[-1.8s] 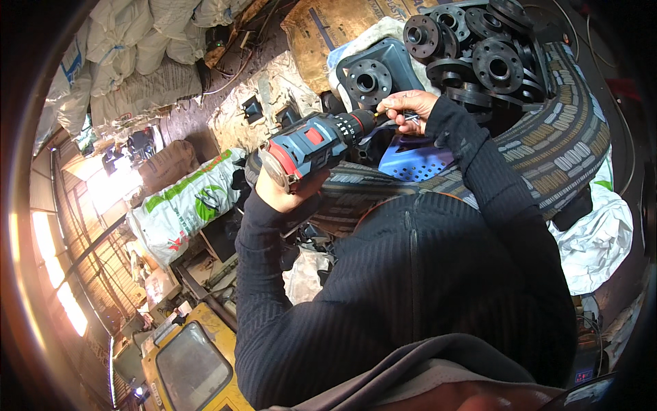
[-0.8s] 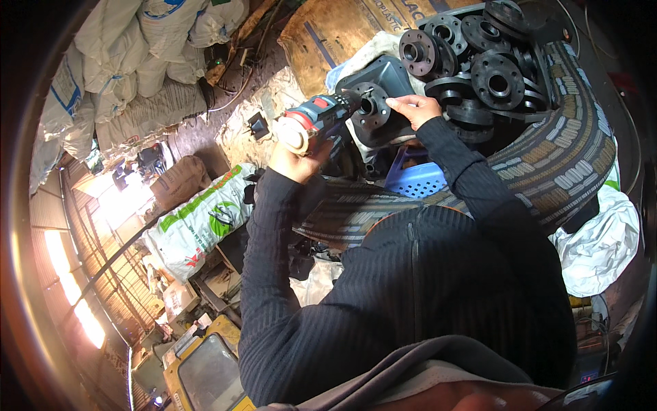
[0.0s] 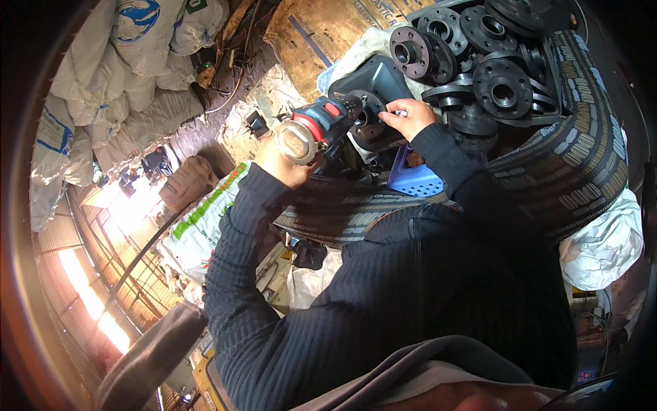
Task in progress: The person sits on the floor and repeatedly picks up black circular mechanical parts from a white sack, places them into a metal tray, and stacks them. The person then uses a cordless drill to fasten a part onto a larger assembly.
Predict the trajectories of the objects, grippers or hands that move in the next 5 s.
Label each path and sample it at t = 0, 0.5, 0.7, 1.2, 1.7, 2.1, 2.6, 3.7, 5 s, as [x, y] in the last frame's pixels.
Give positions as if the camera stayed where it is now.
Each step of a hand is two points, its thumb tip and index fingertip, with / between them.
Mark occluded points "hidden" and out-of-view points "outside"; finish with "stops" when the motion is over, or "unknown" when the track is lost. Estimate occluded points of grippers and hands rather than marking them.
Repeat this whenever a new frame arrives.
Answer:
blue and red cordless drill: [317, 126] [316, 120] [313, 123] [320, 130] [365, 247] [359, 249] stops
black square base with attached flange: [374, 105] [374, 105] [374, 105] [374, 105] [374, 105] [379, 98] [300, 75] [306, 85] [306, 85]
black round flange with holes: [410, 52] [410, 52] [410, 52] [410, 52] [410, 52] [416, 39] [433, 30] [402, 46] [452, 62]
black square pyramid base: hidden hidden hidden hidden hidden hidden hidden [310, 166] [354, 106]
left hand: [316, 155]/[311, 138] [318, 147]/[314, 132] [313, 149]/[310, 135] [322, 154]/[314, 139] [361, 267]/[355, 230] [375, 125]/[348, 87] [293, 90]/[264, 84] [333, 154]/[325, 153] [343, 147]/[342, 144]
right hand: [381, 118]/[389, 112] [378, 113]/[386, 107] [376, 115]/[384, 109] [380, 116]/[389, 112] [397, 102]/[398, 96] [416, 32]/[438, 20] [437, 20]/[445, 15] [422, 33]/[433, 37] [490, 58]/[496, 71]

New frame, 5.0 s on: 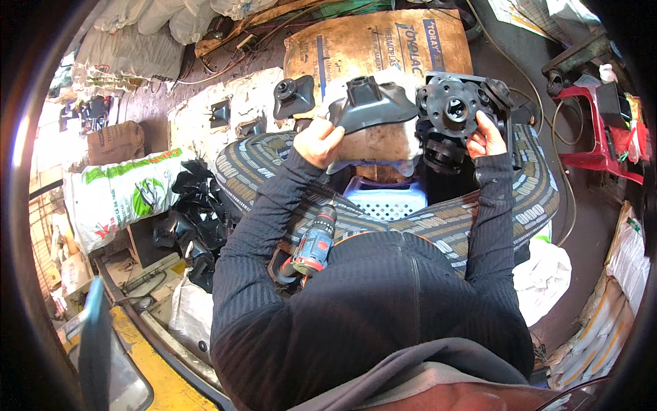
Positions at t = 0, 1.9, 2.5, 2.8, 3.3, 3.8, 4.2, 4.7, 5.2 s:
blue and red cordless drill: [313, 245] [313, 174] [316, 163] [316, 185] [294, 135] [300, 112] [309, 99] stops
black round flange with holes: [453, 107] [362, 119] [362, 119] [362, 119] [362, 119] [359, 122] stops
black square pyramid base: [370, 106] [371, 120] [371, 120] [371, 120] [367, 123] stops
small bunch of metal screws: hidden [389, 158] [389, 155] [399, 168] hidden hidden hidden hidden hidden
left hand: [336, 137]/[341, 132] [318, 205]/[319, 190] [320, 193]/[321, 180] [320, 210]/[327, 185] [297, 165]/[289, 143] [309, 139]/[297, 113] [310, 130]/[312, 93] [308, 128]/[306, 91] [307, 126]/[305, 104]
right hand: [479, 112]/[479, 122] [396, 150]/[382, 143] [398, 149]/[379, 145] [391, 160]/[370, 161] [396, 130]/[390, 132] [371, 125]/[372, 128] [370, 116]/[369, 120] [364, 109]/[365, 117] [363, 108]/[363, 116]

